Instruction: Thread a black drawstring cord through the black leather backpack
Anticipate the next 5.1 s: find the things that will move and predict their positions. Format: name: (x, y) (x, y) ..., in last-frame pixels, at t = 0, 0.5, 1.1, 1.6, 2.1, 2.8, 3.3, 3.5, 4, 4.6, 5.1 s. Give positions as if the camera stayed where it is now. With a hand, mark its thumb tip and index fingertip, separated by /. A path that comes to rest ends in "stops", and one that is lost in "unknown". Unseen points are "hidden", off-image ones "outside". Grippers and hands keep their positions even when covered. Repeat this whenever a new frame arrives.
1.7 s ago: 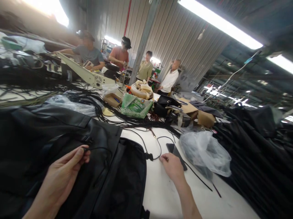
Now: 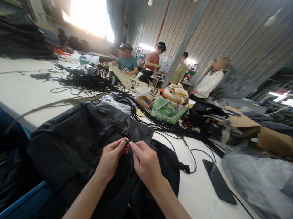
black drawstring cord: (128, 140) (126, 139) (128, 141) (127, 141) (128, 141) (130, 143) (129, 145) stops
left hand: (127, 141)/(128, 140) (127, 140)/(128, 140) (127, 141)/(129, 140) (127, 141)/(129, 140) (128, 142)/(129, 141) (131, 145)/(132, 145) (130, 144)/(132, 145) (130, 145)/(132, 146) (133, 147)/(133, 148) (133, 148)/(134, 151) (130, 144)/(132, 145)
right hand: (134, 148)/(128, 146) (133, 147)/(126, 145) (135, 148)/(128, 145) (134, 148)/(128, 150) (134, 147)/(128, 150) (134, 147)/(133, 140) (135, 151)/(129, 146) (134, 155)/(128, 149) (137, 154)/(130, 151) (137, 153)/(130, 154) (136, 150)/(131, 149)

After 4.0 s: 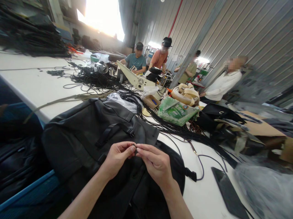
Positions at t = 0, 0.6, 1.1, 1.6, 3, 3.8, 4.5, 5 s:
small metal needle: hidden hidden hidden hidden hidden hidden (146, 142) (204, 165)
left hand: (137, 147)/(137, 148) (137, 148)/(138, 151) (134, 144)/(136, 144) (134, 145)/(136, 144) (133, 146)/(135, 150) (134, 146)/(134, 151) (131, 142)/(131, 147) (133, 145)/(131, 145)
right hand: (141, 154)/(134, 151) (140, 154)/(134, 154) (140, 150)/(135, 148) (143, 148)/(139, 148) (145, 146)/(141, 148) (145, 145)/(142, 150) (153, 142)/(150, 146) (211, 170)/(205, 172)

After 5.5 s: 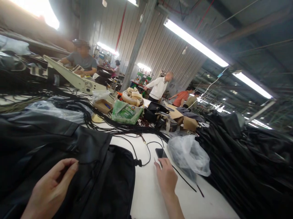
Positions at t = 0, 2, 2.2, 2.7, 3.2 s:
black drawstring cord: (89, 162) (61, 154) (59, 165) (57, 168) (65, 175)
small metal needle: (155, 161) (162, 162) stops
right hand: (159, 160)/(159, 161) (77, 167)/(75, 163) (82, 170)/(82, 160) (82, 175)/(82, 163) (82, 175)/(76, 171)

